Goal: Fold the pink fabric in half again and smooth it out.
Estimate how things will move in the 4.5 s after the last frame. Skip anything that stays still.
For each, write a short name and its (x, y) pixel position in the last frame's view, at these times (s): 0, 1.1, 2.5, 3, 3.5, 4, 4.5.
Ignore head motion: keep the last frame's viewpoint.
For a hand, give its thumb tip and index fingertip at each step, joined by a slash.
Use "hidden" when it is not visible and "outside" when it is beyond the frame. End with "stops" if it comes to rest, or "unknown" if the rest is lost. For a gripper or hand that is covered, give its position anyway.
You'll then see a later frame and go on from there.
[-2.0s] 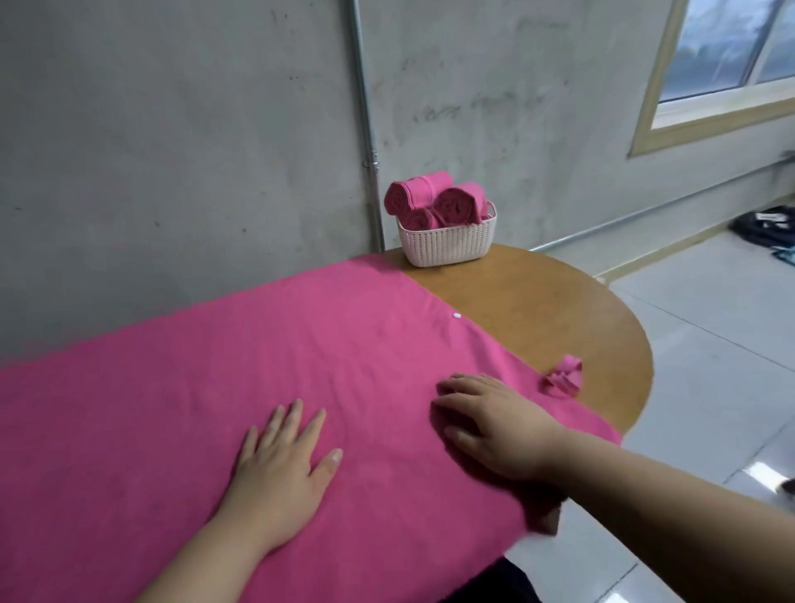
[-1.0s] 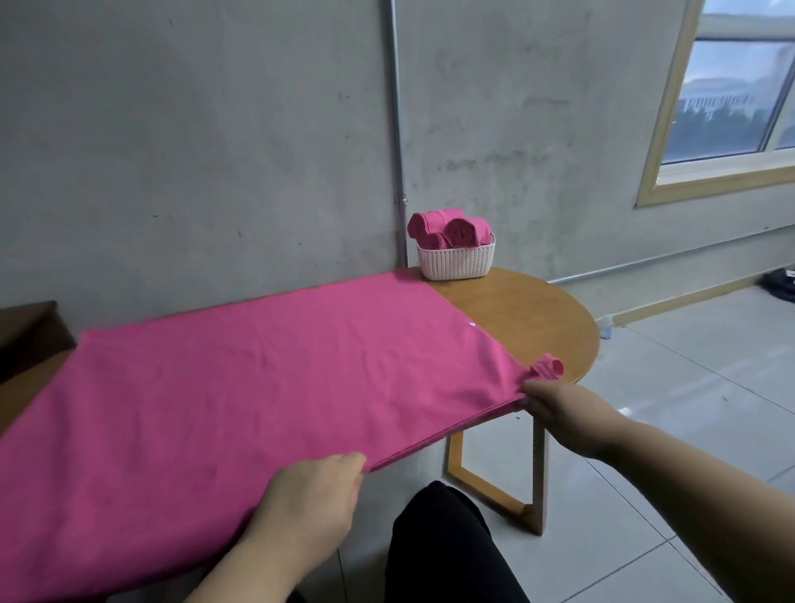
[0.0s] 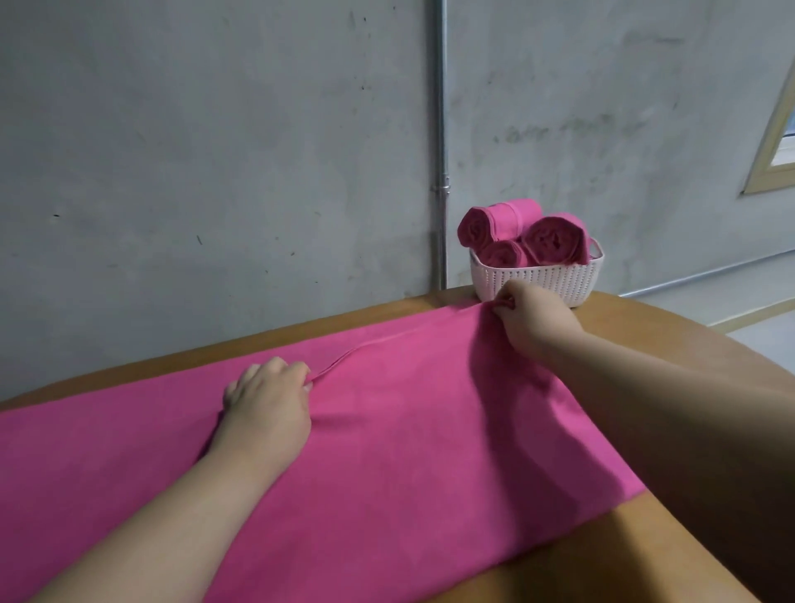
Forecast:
pink fabric with strap loop: (286, 479) (287, 556) (319, 536) (312, 543) (309, 549) (289, 561) (311, 560)
left hand: (301, 380)/(300, 383) (257, 544)/(276, 531) (301, 446)/(301, 459) (306, 443)/(301, 457) (278, 455)/(286, 454) (221, 455)/(203, 479) (231, 463)/(206, 482)
right hand: (500, 307)/(497, 306) (604, 441)/(617, 455) (557, 385)/(558, 392) (446, 404)/(452, 382) (372, 424)/(388, 390) (372, 424)/(387, 384) (260, 445)/(279, 392)

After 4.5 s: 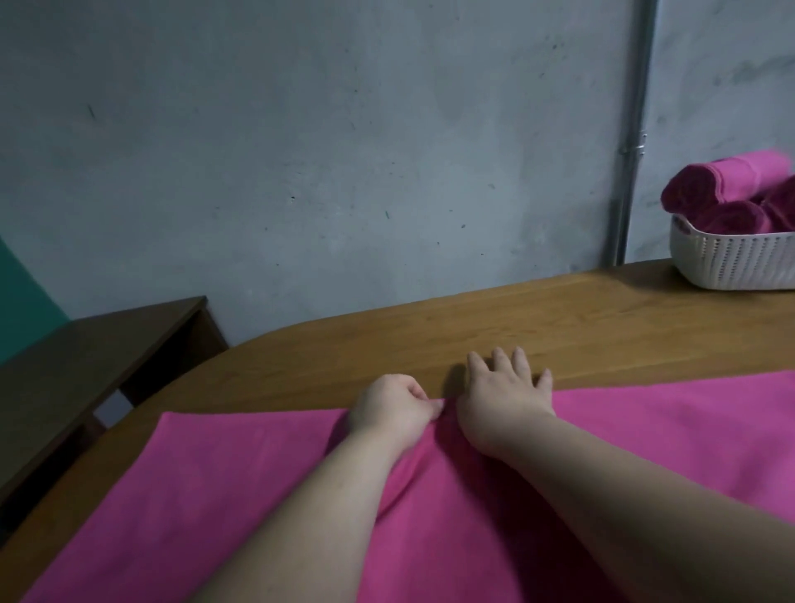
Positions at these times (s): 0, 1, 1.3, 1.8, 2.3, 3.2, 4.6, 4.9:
pink fabric with strap loop: (466, 510) (440, 515) (423, 520) (422, 527) (425, 518) (319, 515) (308, 528) (305, 532)
left hand: (444, 398)/(426, 410) (380, 407)/(358, 430) (296, 428)/(303, 430) (306, 458)/(295, 447) (252, 417)/(265, 414) (160, 444)/(162, 454) (121, 505)/(117, 505) (86, 513)/(103, 514)
right hand: (467, 387)/(475, 346) (388, 397)/(401, 361) (395, 398)/(390, 381) (398, 400)/(392, 388) (395, 398)/(395, 380) (278, 403)/(293, 399) (275, 406)/(288, 402) (275, 407)/(287, 405)

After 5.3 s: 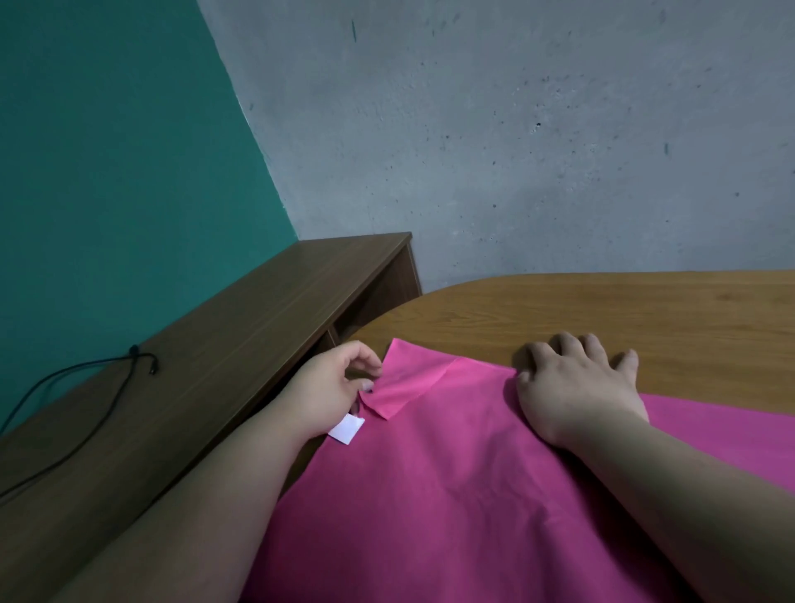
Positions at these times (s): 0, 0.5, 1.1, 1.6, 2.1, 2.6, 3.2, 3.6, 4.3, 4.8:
pink fabric with strap loop: (559, 516) (560, 511) (562, 512) (565, 509) (567, 509) (558, 507) (545, 503) (482, 485) (471, 524) (494, 533)
left hand: (365, 384)/(379, 371) (381, 377)/(399, 367) (393, 356)/(397, 346) (402, 333)/(396, 351) (394, 333)/(381, 336) (381, 339)/(381, 362) (379, 354)/(378, 373) (399, 357)/(383, 362) (350, 438)/(338, 400) (295, 474)/(293, 449)
right hand: (526, 362)/(525, 361) (527, 362)/(526, 360) (525, 362)/(525, 360) (526, 363)/(527, 357) (527, 360)/(526, 357) (527, 360)/(524, 358) (529, 367)/(524, 359) (399, 353)/(405, 349) (389, 359)/(401, 357) (391, 332)/(388, 337)

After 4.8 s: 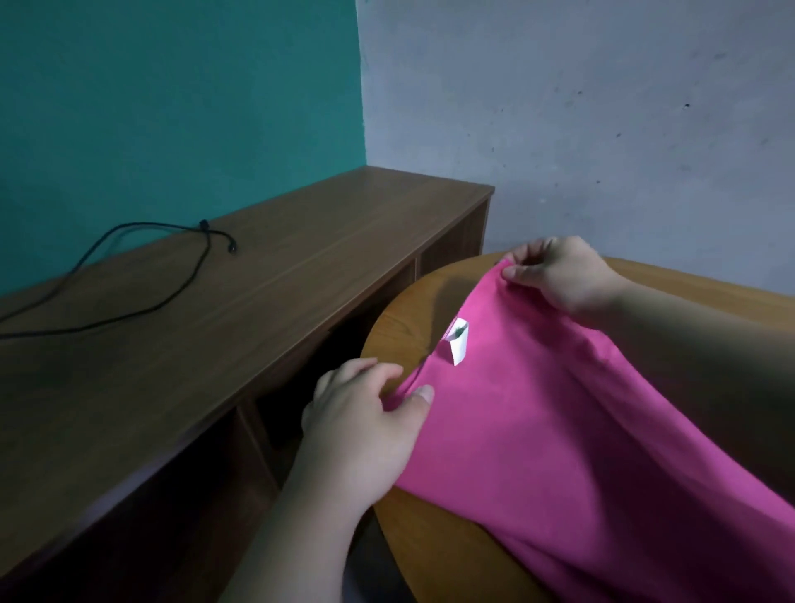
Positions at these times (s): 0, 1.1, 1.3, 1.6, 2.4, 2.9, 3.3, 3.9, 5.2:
pink fabric with strap loop: (609, 479) (665, 487) (680, 496) (661, 504) (661, 505) (712, 583) (715, 553) (569, 519) (636, 503)
left hand: (427, 378)/(405, 357) (453, 408)/(459, 403) (452, 408)/(451, 402) (436, 384)/(447, 384) (402, 398)/(416, 398) (396, 509)/(419, 486) (397, 496)/(431, 464) (348, 435)/(338, 451) (405, 383)/(416, 355)
right hand: (505, 273)/(503, 278) (557, 232)/(559, 258) (553, 237)/(562, 261) (538, 250)/(547, 270) (576, 222)/(585, 244) (629, 361)/(667, 388) (660, 235)/(682, 265) (504, 295)/(509, 304) (452, 340)/(472, 325)

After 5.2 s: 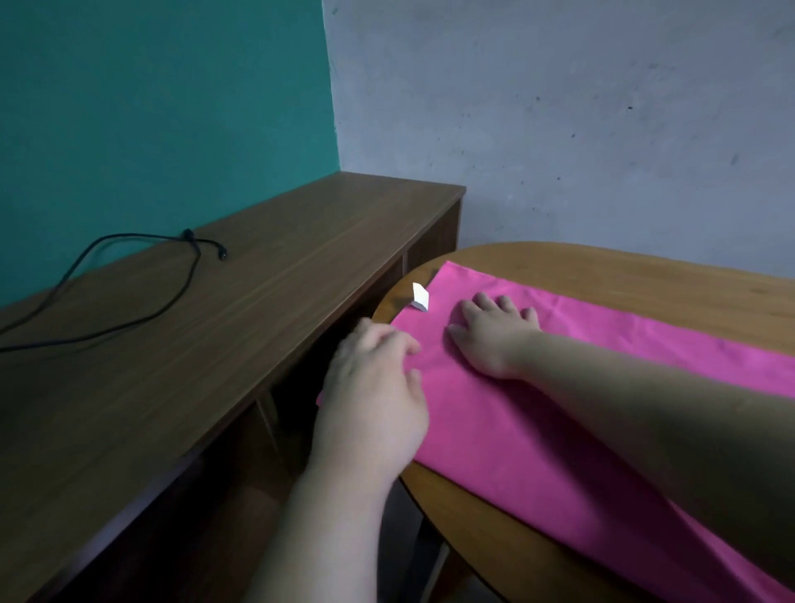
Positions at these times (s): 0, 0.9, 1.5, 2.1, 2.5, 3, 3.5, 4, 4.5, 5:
pink fabric with strap loop: (621, 454) (728, 476) (728, 476) (728, 476) (728, 476) (728, 476) (785, 451) outside outside outside
left hand: (417, 362)/(425, 336) (573, 402)/(549, 348) (705, 385)/(692, 341) outside outside outside outside outside outside outside
right hand: (448, 326)/(462, 312) (670, 370)/(684, 338) outside outside outside outside outside outside unknown

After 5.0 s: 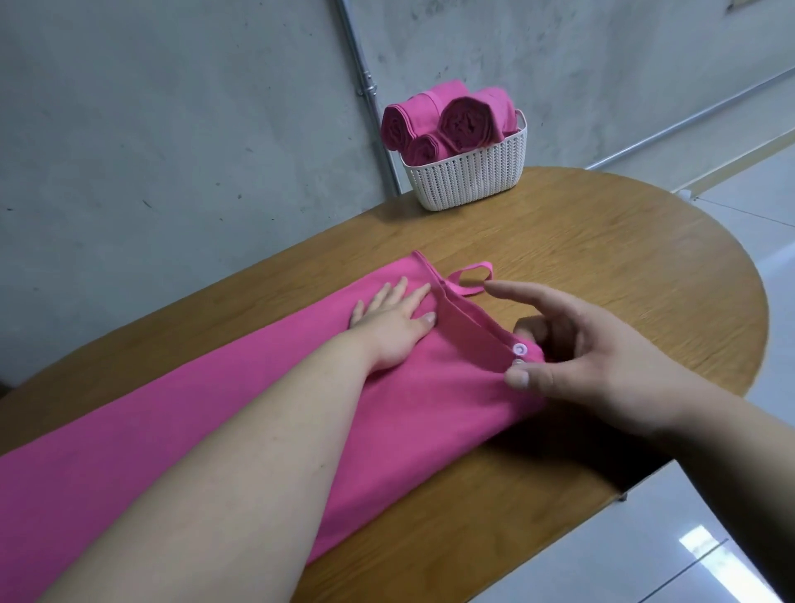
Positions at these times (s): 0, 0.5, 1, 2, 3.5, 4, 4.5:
pink fabric with strap loop: (248, 429) (263, 415) (236, 460) stops
left hand: (431, 311)/(427, 283) (437, 286)/(426, 266) (440, 363)/(425, 323) (303, 467)/(275, 419) outside outside/(139, 567) outside/(223, 570)
right hand: (497, 381)/(479, 288) (547, 353)/(504, 288) (452, 342)/(458, 325) (367, 403)/(376, 354) outside/(24, 572) (220, 555)/(228, 491) (460, 517)/(455, 421)

